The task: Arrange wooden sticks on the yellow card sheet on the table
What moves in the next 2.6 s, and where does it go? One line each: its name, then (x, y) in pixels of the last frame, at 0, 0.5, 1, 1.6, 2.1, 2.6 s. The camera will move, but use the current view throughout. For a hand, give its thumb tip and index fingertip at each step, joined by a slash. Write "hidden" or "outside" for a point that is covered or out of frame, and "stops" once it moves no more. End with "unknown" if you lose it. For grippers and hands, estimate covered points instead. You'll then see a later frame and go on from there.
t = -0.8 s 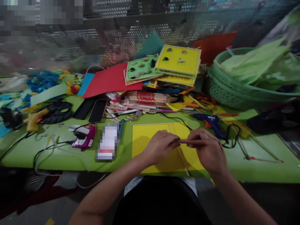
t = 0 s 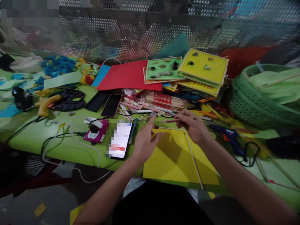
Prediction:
wooden stick: (194, 159) (193, 158) (191, 148) (174, 112) hidden hidden
left hand: (161, 133)/(158, 118) (160, 131)/(161, 126) (157, 126)/(159, 128) (153, 116)/(155, 115) (166, 129)/(162, 124) (169, 135)/(164, 127)
right hand: (176, 116)/(177, 119) (189, 136)/(193, 139) (203, 154)/(201, 157) (179, 115)/(177, 116) (186, 119)/(182, 117) (231, 118)/(226, 114)

